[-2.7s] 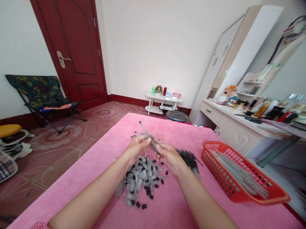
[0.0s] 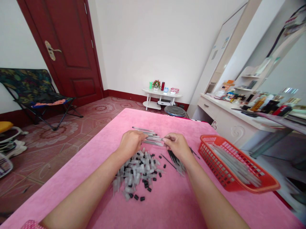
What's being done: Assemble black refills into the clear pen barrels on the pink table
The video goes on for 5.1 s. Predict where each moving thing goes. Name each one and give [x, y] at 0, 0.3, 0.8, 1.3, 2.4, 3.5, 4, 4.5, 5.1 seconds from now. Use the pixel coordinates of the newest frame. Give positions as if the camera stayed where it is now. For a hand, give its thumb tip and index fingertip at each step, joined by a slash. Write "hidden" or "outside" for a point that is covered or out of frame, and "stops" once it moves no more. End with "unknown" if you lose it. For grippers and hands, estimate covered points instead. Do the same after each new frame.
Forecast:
clear pen barrel: [151, 138] [151, 138] [151, 139] [149, 142] [138, 129] [127, 121] [131, 122] [134, 123] [135, 124]
black pen refill: hidden hidden hidden hidden hidden [143, 145] [187, 146] hidden hidden
left hand: [143, 139]/[147, 138] [142, 139]/[147, 138] [142, 139]/[148, 138] [141, 142]/[146, 144] [141, 126]/[142, 127] [130, 119]/[131, 121] [134, 120]/[135, 122] [137, 122]/[138, 124] [138, 123]/[139, 125]
right hand: [163, 139]/[163, 142] [163, 138]/[163, 142] [161, 140]/[162, 140] [161, 142]/[159, 143] [151, 145]/[153, 148] [151, 154]/[151, 162] [191, 150]/[193, 152] [188, 149]/[190, 154] [173, 161]/[175, 162]

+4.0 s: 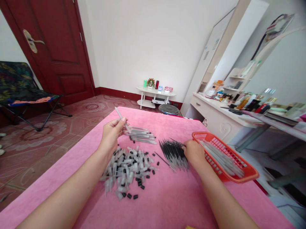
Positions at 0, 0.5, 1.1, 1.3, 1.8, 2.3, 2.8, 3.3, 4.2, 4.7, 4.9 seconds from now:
clear pen barrel: [123, 120] [126, 121] [127, 122] [127, 122] [150, 140] [165, 145] [213, 140] hidden hidden hidden hidden
clear pen barrel: hidden hidden hidden hidden hidden hidden hidden [148, 142] [144, 136] [148, 143] [141, 133]
left hand: [126, 118]/[128, 120] [129, 120]/[130, 122] [130, 121]/[131, 123] [131, 121]/[132, 123] [154, 140]/[154, 142] [161, 154]/[160, 158] [146, 142]/[146, 143] [102, 128]/[102, 131] [127, 129]/[129, 130] [151, 143]/[154, 139] [146, 136]/[146, 135]
right hand: [183, 147]/[185, 148] [180, 146]/[182, 151] [166, 158]/[168, 158] [167, 157]/[168, 159] [162, 144]/[159, 141] [168, 140]/[166, 144] [208, 133]/[209, 132] [161, 148]/[158, 145] [158, 143]/[157, 141] [159, 134]/[158, 131] [157, 133]/[155, 130]

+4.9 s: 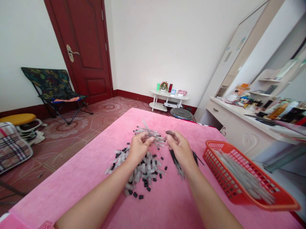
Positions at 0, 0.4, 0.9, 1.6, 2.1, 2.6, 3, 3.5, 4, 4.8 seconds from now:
clear pen barrel: [151, 135] [150, 139] [150, 140] [150, 141] [148, 140] [147, 140] [143, 136] [132, 130] [144, 134] [159, 140]
left hand: [156, 138]/[156, 138] [152, 136]/[150, 136] [152, 136]/[150, 137] [152, 137]/[150, 137] [152, 137]/[150, 137] [152, 138]/[150, 139] [146, 133]/[145, 136] [138, 129]/[136, 132] [149, 134]/[149, 137] [157, 145]/[162, 141]
right hand: [167, 137]/[165, 133] [160, 141]/[159, 151] [158, 144]/[157, 150] [160, 145]/[158, 149] [158, 148]/[158, 148] [159, 151]/[159, 153] [154, 161]/[155, 157] [172, 156]/[178, 163] [186, 153]/[196, 157] [167, 143]/[168, 145]

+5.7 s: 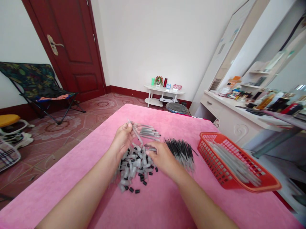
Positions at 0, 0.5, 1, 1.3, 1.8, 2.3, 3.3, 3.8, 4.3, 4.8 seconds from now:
clear pen barrel: [136, 134] [145, 131] [154, 136] [166, 134] [228, 149] hidden hidden hidden hidden hidden
clear pen barrel: hidden hidden hidden hidden hidden [147, 137] [129, 122] [145, 126] [149, 137] [150, 137]
left hand: [133, 124]/[135, 124] [139, 127]/[140, 125] [152, 135]/[152, 132] [147, 129]/[149, 129] [131, 125]/[134, 124] [130, 123]/[132, 123] [134, 123]/[135, 125] [147, 133]/[146, 128] [147, 139]/[151, 135] [146, 139]/[150, 136]
right hand: [148, 152]/[144, 150] [156, 139]/[153, 136] [163, 149]/[153, 134] [170, 140]/[164, 134] [218, 143]/[216, 139] [158, 142]/[156, 139] [143, 152]/[146, 155] [156, 138]/[154, 138] [164, 133]/[166, 143] [163, 135]/[165, 142]

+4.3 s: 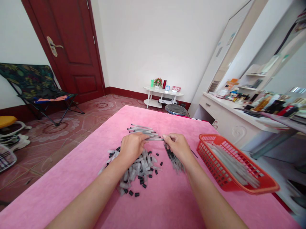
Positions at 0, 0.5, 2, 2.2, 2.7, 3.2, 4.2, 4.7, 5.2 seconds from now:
clear pen barrel: [149, 139] [150, 139] [149, 140] [149, 140] [150, 141] [146, 136] [148, 137] [129, 121] [153, 141]
left hand: [146, 141]/[151, 137] [145, 141]/[150, 138] [144, 142]/[149, 139] [143, 142]/[148, 139] [141, 144]/[149, 141] [139, 140]/[144, 140] [147, 129]/[147, 129] [128, 118]/[128, 118] [153, 136]/[153, 140]
right hand: [164, 135]/[166, 145] [163, 138]/[165, 144] [162, 141]/[162, 144] [162, 141]/[161, 142] [163, 144]/[162, 143] [161, 147]/[158, 145] [154, 146]/[150, 148] [186, 148]/[188, 150] [161, 149]/[158, 144]

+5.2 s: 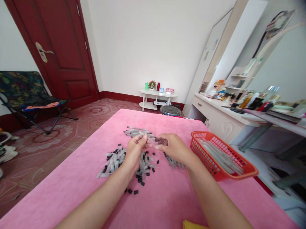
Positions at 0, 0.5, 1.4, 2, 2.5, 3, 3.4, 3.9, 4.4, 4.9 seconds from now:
clear pen barrel: hidden hidden [144, 138] [146, 134] [146, 127] [144, 132] [145, 135] stops
left hand: [149, 135]/[149, 139] [153, 144]/[154, 142] [161, 177]/[163, 175] [139, 134]/[141, 139] [138, 122]/[142, 120] [137, 133]/[144, 130] [138, 136]/[146, 132] [136, 137]/[145, 134] [135, 139]/[145, 135] [135, 139]/[145, 135]

